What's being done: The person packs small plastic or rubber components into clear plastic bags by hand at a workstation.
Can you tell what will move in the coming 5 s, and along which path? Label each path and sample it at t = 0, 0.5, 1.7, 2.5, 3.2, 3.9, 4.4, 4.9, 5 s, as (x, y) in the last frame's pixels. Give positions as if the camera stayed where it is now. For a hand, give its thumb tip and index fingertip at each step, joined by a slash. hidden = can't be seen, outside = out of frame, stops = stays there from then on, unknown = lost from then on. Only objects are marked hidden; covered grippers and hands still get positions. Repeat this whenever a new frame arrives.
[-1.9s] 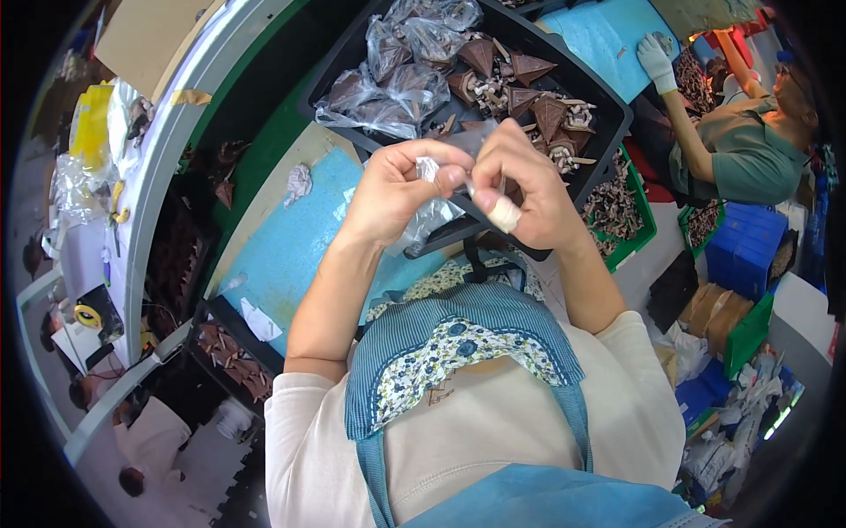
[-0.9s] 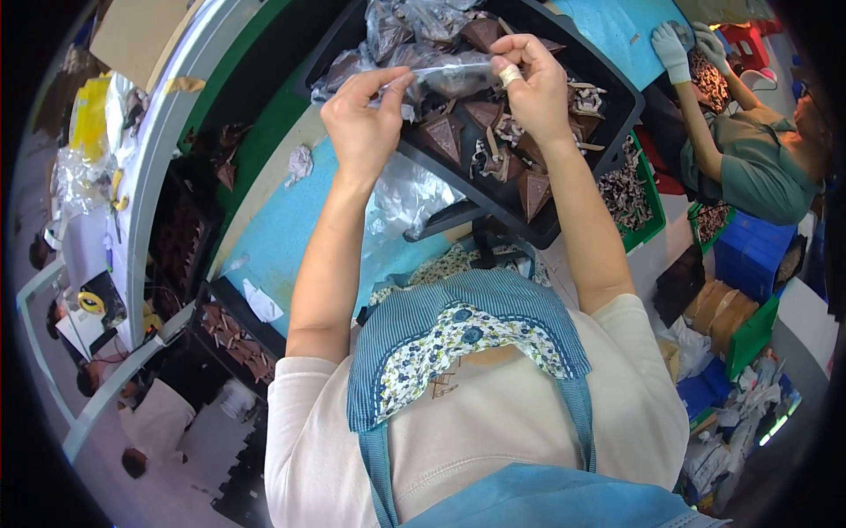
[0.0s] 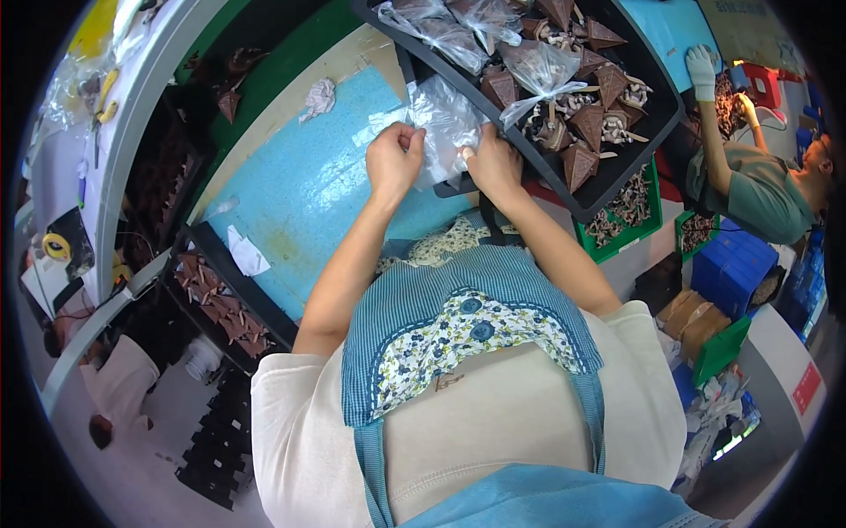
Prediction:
clear plastic bag: (444, 121) (464, 137) (469, 142) (493, 159) (434, 136) (484, 92) (504, 96) (535, 90) (536, 90)
figurine with brown pyramid: (498, 88) (498, 88) (498, 88) (498, 88) (506, 86) (515, 97) (500, 99) (530, 91) (537, 90)
left hand: (424, 134)/(411, 139) (430, 138)/(416, 144) (405, 149)/(394, 156) (477, 138)/(475, 130) (371, 90)/(390, 105) (478, 44)/(490, 54) (495, 73)/(485, 66) (491, 76)/(492, 48) (458, 78)/(468, 43)
right hand: (466, 146)/(488, 130) (491, 174)/(498, 179) (559, 118)/(552, 116) (530, 108)/(534, 107) (516, 99)/(525, 88) (534, 148)/(538, 137) (531, 121)/(545, 103) (602, 92)/(598, 102) (619, 92)/(615, 104)

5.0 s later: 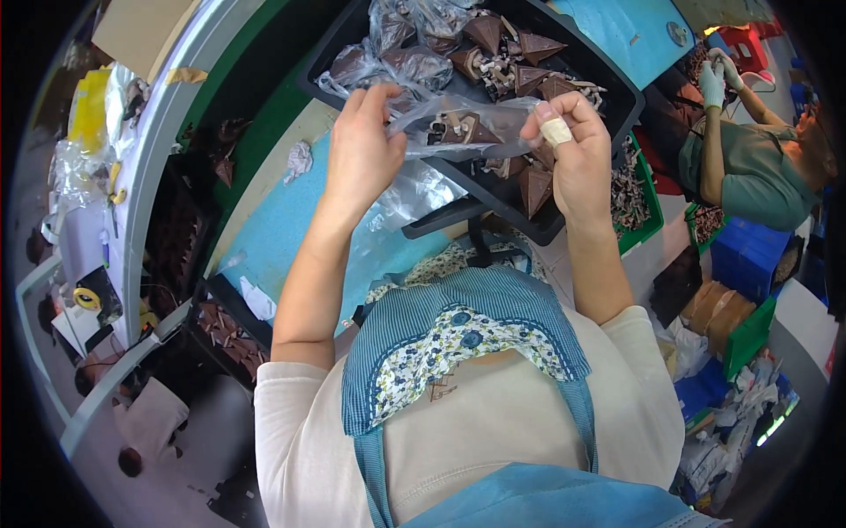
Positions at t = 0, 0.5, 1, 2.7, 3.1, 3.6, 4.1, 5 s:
clear plastic bag: (463, 127) (451, 131) (464, 136) (447, 137) (466, 122) (456, 102) stops
left hand: (391, 132)/(394, 98) (390, 124)/(398, 141) (439, 155)/(399, 121) (448, 139)/(450, 122) (443, 91)/(443, 83) (382, 102)/(374, 96) (394, 194)/(375, 189) (394, 188)/(402, 181)
right hand: (538, 107)/(539, 121) (511, 122)/(516, 122) (505, 126)/(510, 120) (472, 145)/(460, 87) (470, 77)/(462, 81) (489, 96)/(495, 89) (416, 179)/(422, 167) (420, 195)/(419, 181)

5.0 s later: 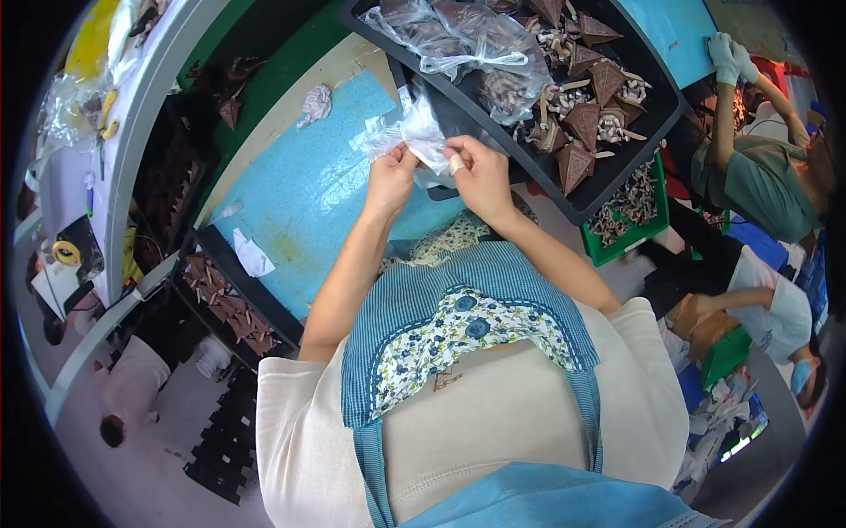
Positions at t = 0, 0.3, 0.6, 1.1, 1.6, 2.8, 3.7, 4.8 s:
clear plastic bag: (423, 136) (445, 141) (463, 133) (471, 150) (447, 153) (459, 126) (478, 110) (479, 96)
figurine with brown pyramid: hidden hidden hidden hidden hidden hidden (548, 37) (507, 136)
left hand: (420, 146)/(428, 140) (415, 150)/(420, 145) (419, 147)/(406, 125) (463, 158)/(462, 146) (448, 161)/(454, 152) (399, 134)/(383, 144) (430, 65)/(440, 77) (437, 64)/(452, 70)
right hand: (450, 156)/(450, 141) (478, 152)/(482, 154) (543, 131)/(534, 132) (506, 165)/(498, 144) (473, 175)/(478, 144) (547, 105)/(543, 99) (553, 41)/(548, 21) (539, 136)/(506, 108)

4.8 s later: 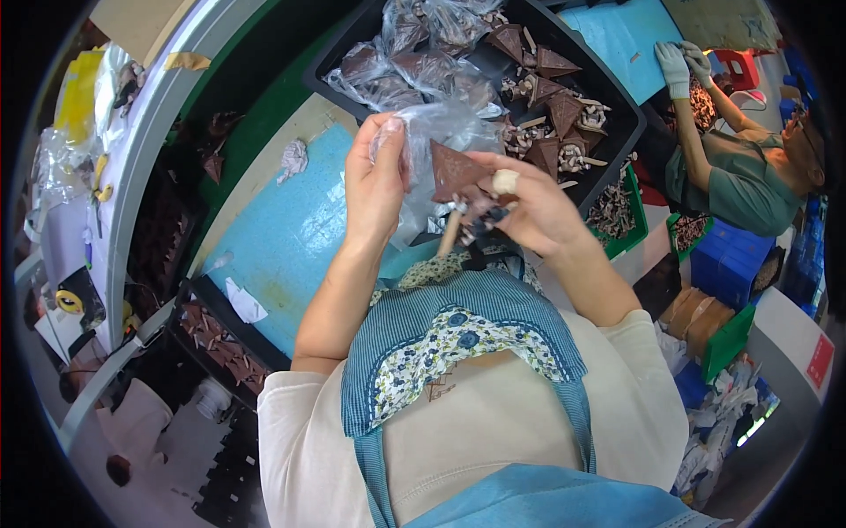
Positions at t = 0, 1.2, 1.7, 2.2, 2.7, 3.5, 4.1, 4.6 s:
clear plastic bag: (439, 148) (428, 142) (433, 163) (457, 161) (467, 155) (490, 118) (470, 131) (470, 131)
figurine with brown pyramid: (465, 187) (456, 138) (457, 166) (462, 154) (468, 141) (488, 140) (468, 139) (468, 139)
left hand: (396, 123)/(412, 127) (353, 160)/(348, 143) (364, 195)/(353, 201) (459, 186)/(471, 168) (470, 161)/(477, 183) (492, 65)/(506, 56) (375, 100)/(372, 93) (383, 185)/(370, 186)
right hand: (497, 182)/(465, 156) (499, 124)/(511, 103) (511, 158)/(509, 148) (488, 173)/(470, 147) (491, 175)/(490, 165) (519, 56)/(504, 53) (510, 116)/(512, 103) (418, 192)/(425, 166)

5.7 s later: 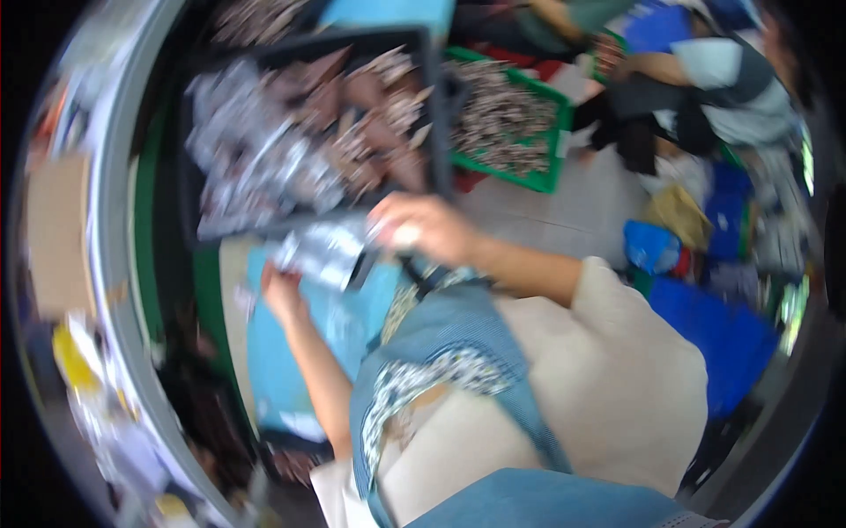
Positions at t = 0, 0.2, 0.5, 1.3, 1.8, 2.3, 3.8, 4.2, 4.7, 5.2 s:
clear plastic bag: (377, 235) (380, 217) (325, 279) (347, 300) (334, 289) (312, 262) (305, 399) (311, 397) (315, 411) (312, 414)
left hand: (272, 257)/(280, 249) (280, 258)/(280, 257) (336, 303)/(305, 295) (332, 285)/(331, 294) (318, 274)/(315, 292) (297, 303)/(278, 295) (275, 413)/(276, 411) (281, 413)/(283, 410) (290, 424)/(291, 422) (277, 424)/(286, 423)
right hand: (388, 237)/(375, 231) (413, 197)/(395, 187) (337, 271)/(333, 279) (356, 294)/(326, 268) (334, 283)/(319, 267) (323, 202)/(321, 195) (428, 238)/(400, 216) (424, 241)/(401, 220) (396, 275)/(375, 258) (386, 303)/(370, 285)

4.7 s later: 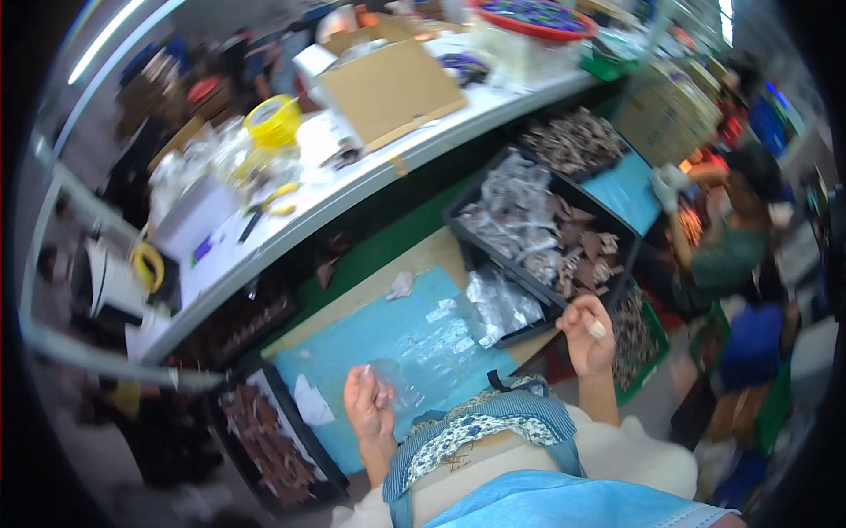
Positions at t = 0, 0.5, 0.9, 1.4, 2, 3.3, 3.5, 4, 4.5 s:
clear plastic bag: (399, 388) (384, 391) (403, 388) (520, 317) (544, 284) (516, 271) (536, 267) (556, 288) (536, 295)
figurine with brown pyramid: (571, 234) (571, 234) (571, 234) (571, 234) (571, 234) (524, 267) (543, 266) (572, 285) (555, 292)
left hand: (365, 378)/(367, 379) (350, 370)/(357, 377) (367, 368)/(373, 378) (494, 310)/(499, 308) (509, 280)/(517, 284) (492, 265)/(500, 261) (511, 277)/(519, 273) (540, 305)/(533, 286) (494, 310)/(485, 304)
right hand: (583, 315)/(575, 303) (579, 318)/(575, 306) (603, 311)/(598, 302) (605, 310)/(590, 291) (585, 257)/(576, 247) (524, 294)/(532, 250) (541, 291)/(555, 253) (581, 287)/(585, 284) (569, 303)/(573, 288)

